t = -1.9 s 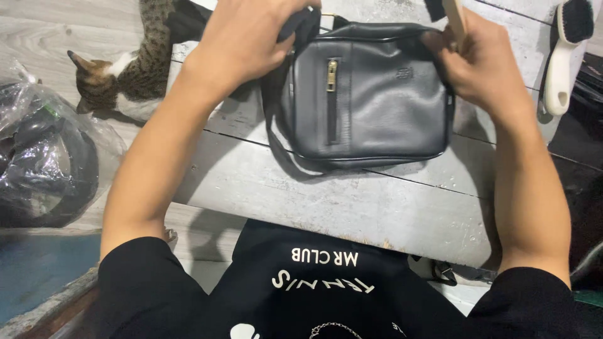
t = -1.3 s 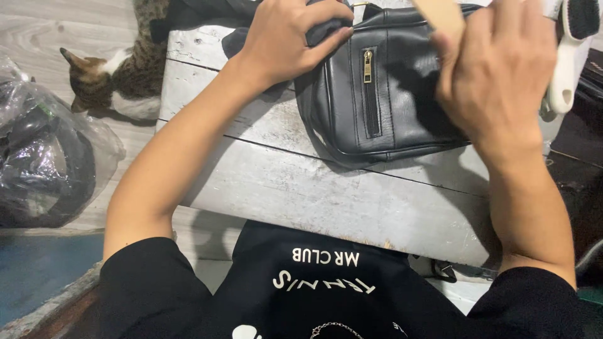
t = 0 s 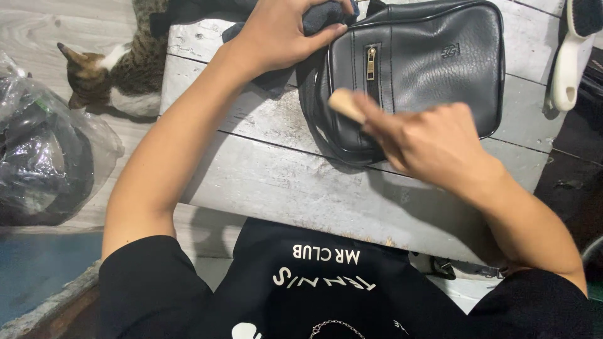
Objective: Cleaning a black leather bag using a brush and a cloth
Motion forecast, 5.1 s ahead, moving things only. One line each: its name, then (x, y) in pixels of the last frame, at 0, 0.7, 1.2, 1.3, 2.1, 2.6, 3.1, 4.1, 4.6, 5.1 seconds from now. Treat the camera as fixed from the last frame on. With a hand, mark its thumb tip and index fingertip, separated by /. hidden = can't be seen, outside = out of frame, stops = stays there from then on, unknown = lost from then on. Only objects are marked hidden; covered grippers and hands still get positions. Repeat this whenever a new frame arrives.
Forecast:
black leather bag: (407, 79) (410, 78) (407, 81) (407, 80) (404, 81) (410, 79) (384, 82) (377, 86) stops
dark grey cloth: (316, 21) (319, 19) (331, 9) (353, 45) (352, 146) (351, 51) (350, 25) (301, 17) (313, 20) (300, 13)
wooden brush: (352, 107) (363, 124) (409, 39) (408, 39) (408, 37) (547, 12) (488, 33) (473, 32) stops
left hand: (343, 27)/(346, 12) (345, 26)/(347, 13) (341, 39)/outside (342, 59)/(358, 23) (340, 143)/(352, 125) (352, 55)/(355, 30) (342, 36)/(358, 1) (367, 34)/(383, 31) (393, 18)/(406, 21) unknown
right hand: (370, 132)/(354, 93) (393, 154)/(370, 114) (416, 68)/(425, 25) (416, 68)/(424, 25) (416, 68)/(424, 21) (536, 15)/(539, 25) (456, 47)/(486, 59) (447, 52)/(480, 58) stops

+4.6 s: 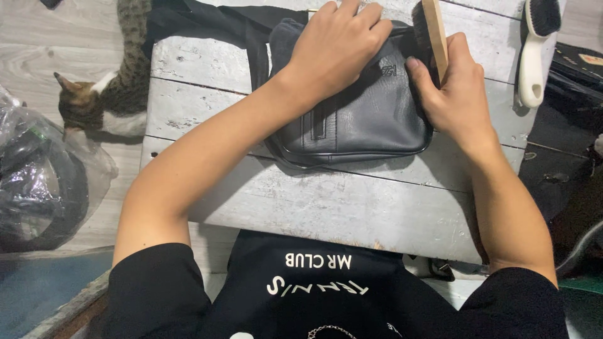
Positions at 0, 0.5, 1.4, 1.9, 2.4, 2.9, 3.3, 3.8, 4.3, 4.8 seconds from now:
dark grey cloth: (285, 40) (272, 34) (252, 25) (251, 23) (248, 27) (236, 30) (231, 29) (217, 33) (222, 34) (223, 35)
wooden brush: (432, 40) (434, 40) (433, 40) (418, 41) (419, 42) (366, 89) (365, 82) (385, 54) (370, 84) (369, 84)
right hand: (412, 62)/(442, 65) (414, 62)/(444, 65) (413, 62)/(444, 64) (410, 61)/(441, 56) (426, 64)/(435, 31) (383, 100)/(382, 70) (380, 102)/(381, 70) (394, 80)/(396, 53) (390, 98)/(394, 69) (384, 107)/(383, 78)

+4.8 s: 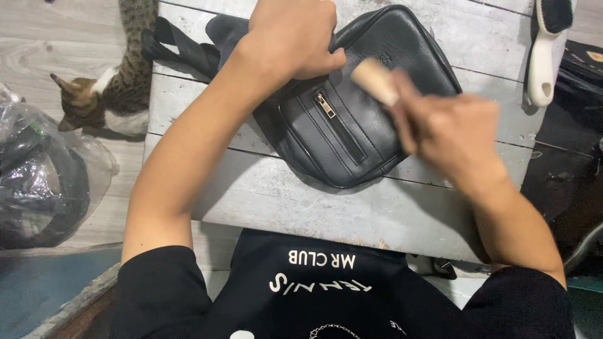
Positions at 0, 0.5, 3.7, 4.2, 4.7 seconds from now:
black leather bag: (362, 98) (361, 97) hidden hidden (360, 84)
dark grey cloth: (226, 30) (225, 32) hidden hidden (237, 16)
wooden brush: (377, 82) (413, 57) (374, 195) (369, 191) (410, 68)
right hand: (392, 106)/(391, 76) (420, 84)/(422, 56) (378, 174)/(383, 159) (375, 155)/(377, 153) (411, 83)/(441, 46)

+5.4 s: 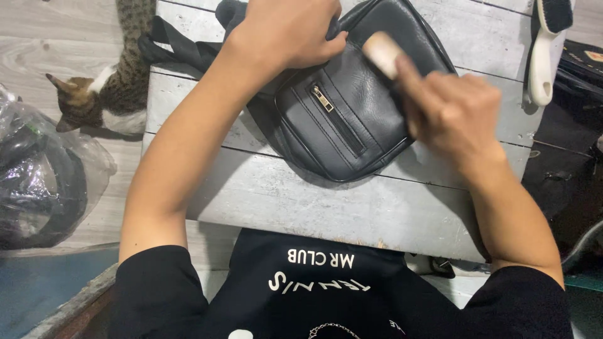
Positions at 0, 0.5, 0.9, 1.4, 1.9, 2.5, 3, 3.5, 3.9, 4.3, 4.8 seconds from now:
wooden brush: (384, 57) (398, 40) (378, 57) (376, 58) (400, 36) (386, 54) (383, 59) (418, 34) (388, 62) (404, 42) (382, 66)
right hand: (409, 80)/(398, 58) (411, 63)/(409, 38) (397, 82)/(389, 58) (395, 83)/(388, 56) (415, 57)/(413, 34) (403, 81)/(401, 56) (402, 85)/(398, 62) (429, 61)/(433, 35) (404, 82)/(401, 59) (415, 68)/(418, 40) (402, 81)/(401, 58)

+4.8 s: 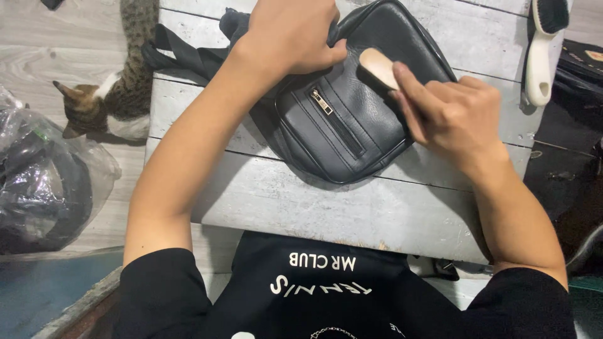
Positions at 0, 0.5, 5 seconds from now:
wooden brush: (381, 70) (442, 22) (399, 56)
right hand: (401, 84)/(399, 62) (452, 44)/(461, 12) (410, 83)/(416, 54)

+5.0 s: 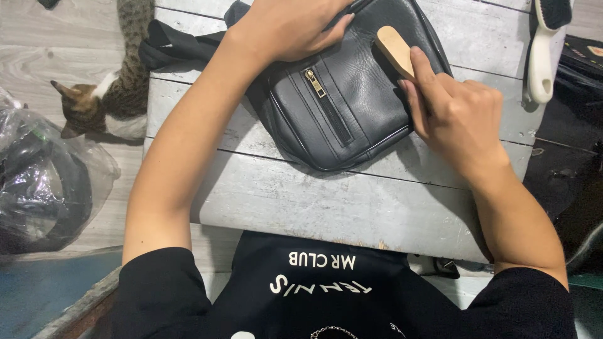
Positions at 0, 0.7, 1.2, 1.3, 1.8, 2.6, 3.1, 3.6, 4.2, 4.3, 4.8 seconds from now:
wooden brush: (397, 53) (356, 85) (368, 69) (369, 68) (386, 47) (383, 48) (360, 70) (349, 88) (348, 89) (346, 90) (367, 119)
right hand: (409, 80)/(414, 50) (376, 104)/(371, 80) (386, 90)/(383, 62) (386, 87)/(384, 61) (399, 73)/(401, 47) (398, 71)/(398, 46) (378, 93)/(377, 66) (366, 110)/(362, 86) (368, 112)/(366, 86) (365, 114)/(364, 88) (392, 145)/(380, 117)

